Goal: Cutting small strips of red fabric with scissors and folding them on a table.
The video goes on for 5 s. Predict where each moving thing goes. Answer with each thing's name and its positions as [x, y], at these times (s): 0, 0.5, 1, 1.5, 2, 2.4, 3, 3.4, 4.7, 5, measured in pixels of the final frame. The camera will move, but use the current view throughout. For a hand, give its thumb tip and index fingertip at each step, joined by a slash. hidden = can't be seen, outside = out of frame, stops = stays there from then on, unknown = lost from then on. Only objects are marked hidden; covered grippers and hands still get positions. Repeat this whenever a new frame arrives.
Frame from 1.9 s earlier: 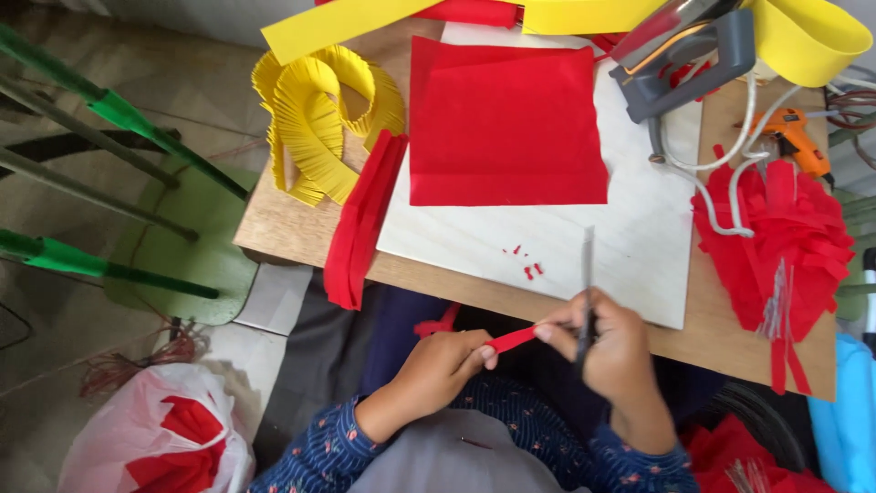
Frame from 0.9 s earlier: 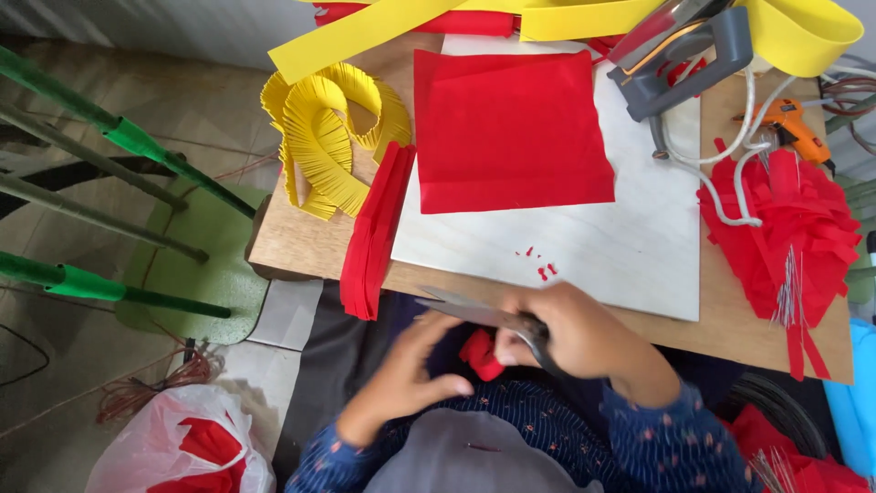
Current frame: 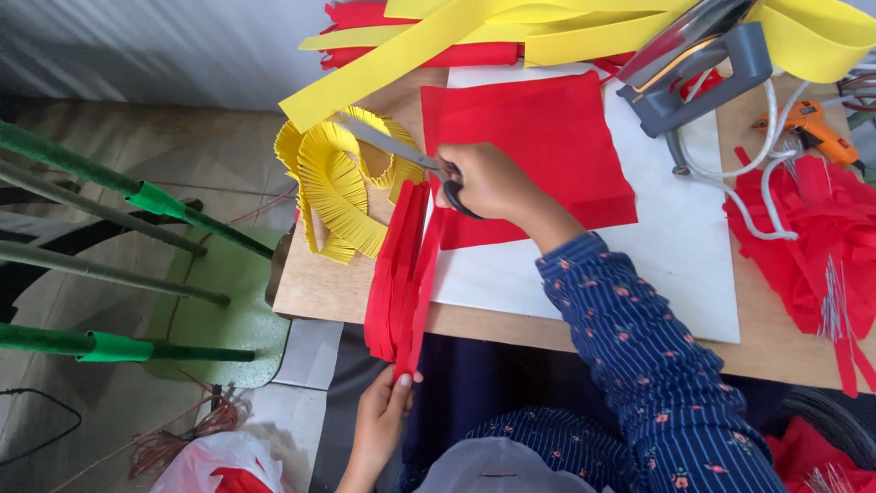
black-handled scissors: [415, 156] [388, 167] [531, 172] [742, 264] [764, 265] [766, 267] [770, 268] [772, 268] [769, 272] [774, 276]
small red fabric scraps: [569, 293] [569, 293] [569, 293] [569, 293] [569, 293] [569, 293] [638, 316] hidden hidden hidden
left hand: [405, 376]/[420, 382] [410, 383]/[420, 375] [483, 403]/[488, 418] [533, 284]/[545, 264] [552, 280]/[561, 276] [585, 285]/[585, 282] [620, 310]/[620, 309] [634, 320]/[626, 305] [563, 368]/[561, 368] [560, 363]/[560, 360]
right hand: [438, 199]/[450, 186] [425, 189]/[415, 172] [545, 219]/[559, 211] [672, 295]/[689, 286] [710, 285]/[715, 279] stops

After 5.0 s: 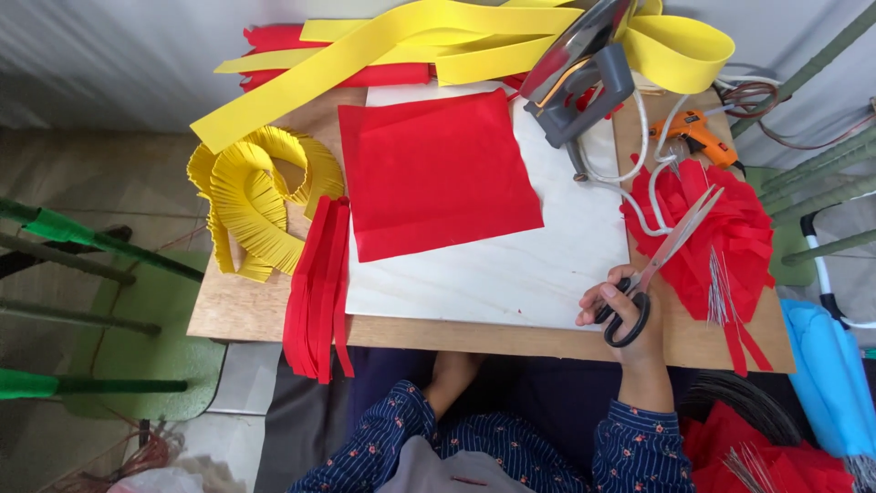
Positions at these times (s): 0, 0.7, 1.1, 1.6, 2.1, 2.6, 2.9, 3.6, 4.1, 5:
black-handled scissors: [654, 268] [617, 307] [619, 316] [609, 318] [608, 322] [637, 259] [474, 375] [596, 300] [590, 266] [597, 252]
red fabric sheet: [438, 174] [438, 174] [438, 174] [438, 174] [438, 174] [438, 174] [438, 174] [438, 174] [428, 171] [467, 249]
left hand: [492, 367]/[492, 363] [522, 408]/[517, 409] [505, 406]/[498, 404] [495, 420]/[487, 421] [499, 419]/[495, 412] [502, 403]/[494, 397] [501, 389]/[497, 381] [507, 430]/[503, 427] [470, 273]/[445, 228] [488, 387]/[483, 389]
right hand: [604, 284]/[613, 278] [562, 312]/[590, 296] [563, 310]/[590, 293] [563, 311]/[579, 294] [564, 312]/[583, 295] [592, 279]/[598, 273] [474, 408]/[471, 378] [599, 334]/[615, 295] [585, 299]/[613, 271] [591, 267]/[612, 246]

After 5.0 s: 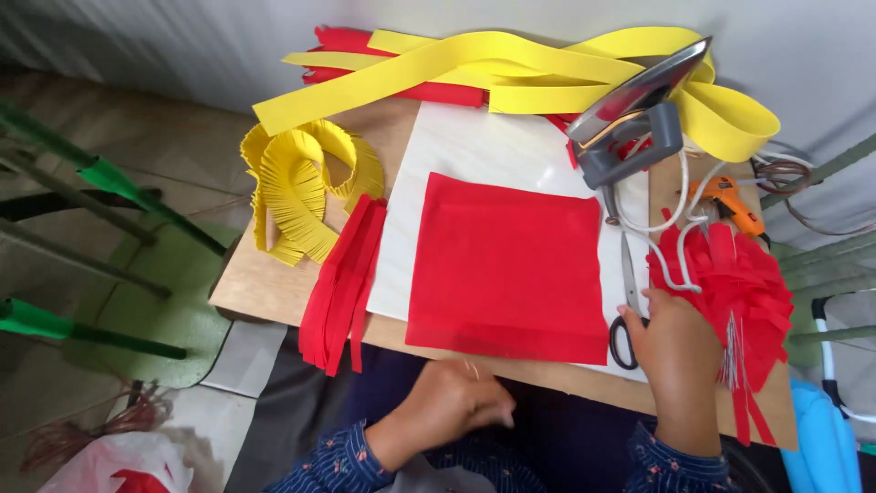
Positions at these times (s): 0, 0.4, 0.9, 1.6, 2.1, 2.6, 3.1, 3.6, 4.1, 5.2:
black-handled scissors: [631, 294] [613, 246] stops
red fabric sheet: [509, 270] [506, 267] [509, 264] [527, 369] [586, 218] [513, 304] [513, 304] [507, 297] stops
left hand: [511, 406]/[505, 408] [448, 278]/[421, 249] [440, 273]/[424, 236] [419, 360]/[426, 324] [438, 214]/[457, 217] [432, 330]/[422, 314] [437, 304]/[458, 267] [496, 298]/[513, 278] [517, 315]/[529, 284] [524, 309]/[524, 273]
right hand: [620, 308]/[642, 292] [577, 277]/[587, 258] [576, 292]/[587, 261] [618, 428]/[631, 372] [679, 251]/[696, 234] [584, 353]/[591, 329] [589, 338]/[586, 286] [580, 332]/[583, 286] [602, 311]/[609, 272] [571, 267]/[565, 257]

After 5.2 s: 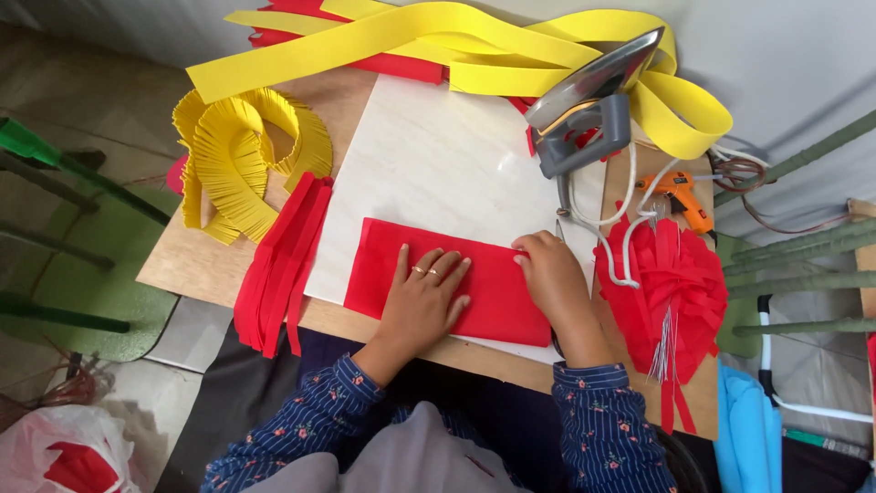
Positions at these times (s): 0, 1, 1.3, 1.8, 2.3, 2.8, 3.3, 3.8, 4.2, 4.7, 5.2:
left hand: [466, 299]/[469, 263] [465, 308]/[465, 259] [463, 310]/[464, 258] [425, 267]/[439, 241] [404, 240]/[415, 222] [401, 237]/[400, 226] [383, 231]/[385, 226] [386, 228]/[383, 228] [384, 225]/[380, 224] [463, 314]/[465, 259] [407, 302]/[414, 254]
right hand: [519, 257]/[514, 247] [513, 273]/[514, 247] [511, 274]/[511, 248] [509, 272]/[512, 245] [514, 270]/[509, 245] [513, 272]/[511, 245] [513, 274]/[510, 247] [497, 274]/[503, 244] [438, 306]/[444, 259] [458, 318]/[455, 261] [439, 305]/[464, 249]

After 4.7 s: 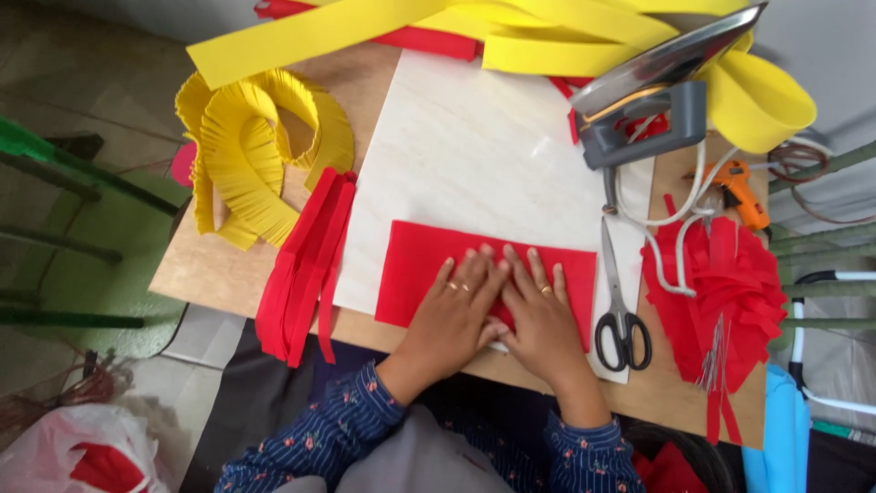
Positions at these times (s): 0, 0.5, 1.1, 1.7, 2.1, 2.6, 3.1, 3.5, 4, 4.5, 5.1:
left hand: [504, 328]/[506, 268] [444, 316]/[450, 263] [509, 367]/[519, 304] [478, 336]/[466, 280] [458, 320]/[449, 274] [451, 320]/[478, 273] [470, 328]/[474, 276] [466, 345]/[472, 279] [421, 321]/[443, 299] [413, 258]/[412, 254] [513, 278]/[518, 276]
right hand: [494, 328]/[492, 266] [477, 317]/[502, 254] [503, 311]/[502, 252] [502, 302]/[514, 251] [498, 306]/[477, 260] [492, 307]/[482, 257] [494, 343]/[498, 291] [537, 328]/[524, 312] [566, 315]/[555, 311] [568, 290]/[567, 281] [564, 285]/[570, 279]

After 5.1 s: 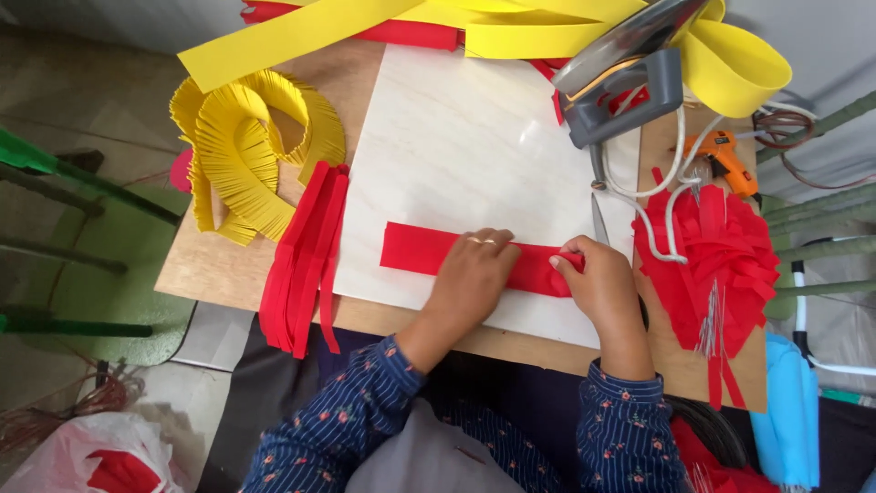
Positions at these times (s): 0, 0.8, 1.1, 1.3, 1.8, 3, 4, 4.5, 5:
left hand: [506, 258]/[511, 256] [502, 257]/[509, 252] [503, 258]/[509, 254] [500, 259]/[507, 255] [506, 305]/[500, 253] [513, 285]/[524, 241] [507, 287]/[522, 235] [569, 250]/[565, 247] [558, 245]/[551, 243]
right hand: [557, 262]/[562, 256] [562, 248]/[570, 251] [573, 253]/[567, 245] [529, 287]/[514, 267] [509, 299]/[504, 262] [535, 289]/[522, 257] [575, 274]/[580, 260] [579, 268]/[589, 252] [582, 279]/[587, 276]

